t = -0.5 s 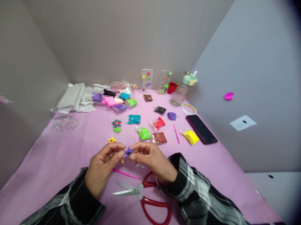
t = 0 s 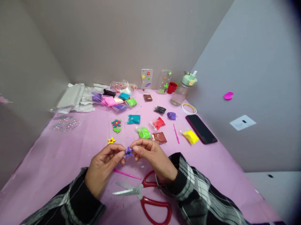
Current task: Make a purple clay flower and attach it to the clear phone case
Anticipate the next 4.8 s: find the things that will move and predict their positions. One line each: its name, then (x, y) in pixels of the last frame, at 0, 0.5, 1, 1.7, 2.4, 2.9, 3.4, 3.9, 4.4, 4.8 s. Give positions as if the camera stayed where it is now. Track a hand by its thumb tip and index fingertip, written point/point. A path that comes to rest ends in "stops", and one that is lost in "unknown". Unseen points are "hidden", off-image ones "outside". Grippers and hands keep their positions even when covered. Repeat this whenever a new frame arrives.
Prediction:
left hand: (124, 151)/(125, 152) (124, 152)/(125, 153) (124, 152)/(125, 152) (125, 153)/(126, 153) (127, 152)/(126, 148) (129, 155)/(129, 154) (130, 156)/(129, 156) (129, 155)/(129, 155) (128, 154)/(129, 154) (127, 152)/(127, 154)
right hand: (133, 147)/(130, 149) (131, 150)/(132, 152) (131, 151)/(131, 150) (130, 153)/(131, 152) (133, 147)/(133, 148) (132, 149)/(132, 153) (131, 151)/(133, 154) (131, 151)/(133, 155) (129, 152)/(133, 155) (130, 149)/(132, 155)

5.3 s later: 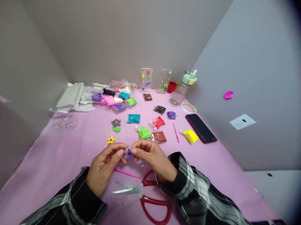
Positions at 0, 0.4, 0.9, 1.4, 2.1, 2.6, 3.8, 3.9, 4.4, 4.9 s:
left hand: (123, 150)/(127, 148) (125, 151)/(128, 150) (125, 152)/(126, 149) (123, 153)/(125, 148) (123, 154)/(127, 151) (124, 152)/(125, 152) (129, 153)/(128, 154) (128, 152)/(127, 153) stops
right hand: (130, 150)/(131, 153) (131, 149)/(131, 153) (128, 157)/(128, 154) (128, 155)/(130, 154) (128, 153)/(130, 154) (131, 147)/(129, 155) (131, 148)/(129, 149) (133, 147)/(128, 145) (132, 152)/(126, 147) (132, 153)/(126, 149)

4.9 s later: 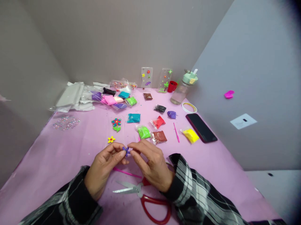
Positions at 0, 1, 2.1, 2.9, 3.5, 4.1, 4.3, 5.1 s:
left hand: (126, 151)/(126, 152) (128, 152)/(129, 151) (125, 150)/(125, 149) (125, 154)/(126, 146) (125, 152)/(128, 148) (123, 151)/(128, 147) (124, 152)/(127, 150) (122, 153)/(123, 151)
right hand: (132, 152)/(126, 148) (131, 150)/(129, 153) (130, 153)/(126, 143) (131, 150)/(129, 149) (131, 149)/(128, 151) stops

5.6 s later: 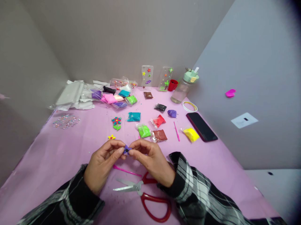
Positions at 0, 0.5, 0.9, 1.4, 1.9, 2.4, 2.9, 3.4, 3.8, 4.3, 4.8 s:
purple clay flower: (127, 150) (125, 148) (124, 147) (125, 147) (127, 149) (128, 150) (129, 149) (129, 149) (127, 151) (129, 150) (135, 137)
left hand: (124, 147)/(125, 147) (122, 146)/(125, 143) (123, 145)/(125, 144) (124, 146)/(125, 144) (124, 148)/(127, 147) (125, 149)/(126, 148) (126, 149)/(127, 149) (126, 148)/(127, 149) (125, 148)/(126, 148) (127, 149)/(127, 145) (100, 131)/(102, 130)
right hand: (128, 151)/(128, 151) (134, 150)/(130, 138) (129, 155)/(126, 142) (127, 158)/(124, 143) (130, 153)/(128, 140) (130, 150)/(130, 140) (129, 154)/(129, 140) (130, 152)/(130, 139) (129, 154)/(128, 142) (130, 149)/(130, 149) (137, 136)/(136, 136)

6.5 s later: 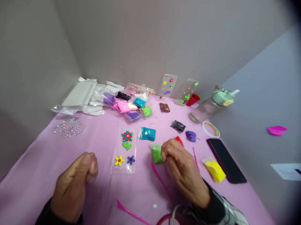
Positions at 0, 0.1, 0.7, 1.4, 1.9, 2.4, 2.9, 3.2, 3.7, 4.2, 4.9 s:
purple clay flower: (131, 160) (131, 160) (130, 162) (133, 196) (141, 198) (143, 202) (142, 200) (142, 202) (143, 201) (143, 199) (143, 202)
right hand: (168, 151)/(164, 162) (169, 155)/(166, 169) (135, 165)/(135, 163) (140, 194)/(140, 197) (145, 198)/(143, 200) (144, 197)/(144, 190) (143, 203)/(147, 189) (143, 208)/(147, 189) (144, 200)/(147, 188) (141, 210)/(144, 197) (145, 197)/(144, 198)

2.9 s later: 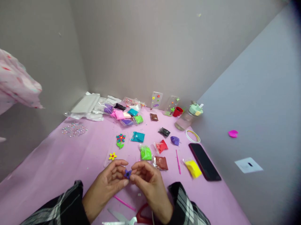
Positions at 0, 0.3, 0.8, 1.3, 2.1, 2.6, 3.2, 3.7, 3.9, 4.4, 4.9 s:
purple clay flower: (127, 174) (127, 175) (128, 175) (128, 174) (128, 176) (128, 176) (128, 182) (129, 174) stops
left hand: (130, 179)/(127, 165) (130, 178)/(126, 166) (131, 181)/(128, 168) (126, 172)/(127, 166) (126, 173)/(126, 174) (125, 173)/(126, 175) (128, 175)/(127, 180) (126, 172)/(127, 172) (127, 174)/(126, 177) (125, 173)/(125, 172) (126, 175)/(125, 173)
right hand: (128, 177)/(132, 171) (127, 179)/(132, 170) (129, 176)/(132, 170) (126, 180)/(129, 177) (130, 174)/(130, 179) (131, 172)/(130, 179) (130, 175)/(129, 180) (129, 178)/(130, 179) (128, 178)/(130, 180) stops

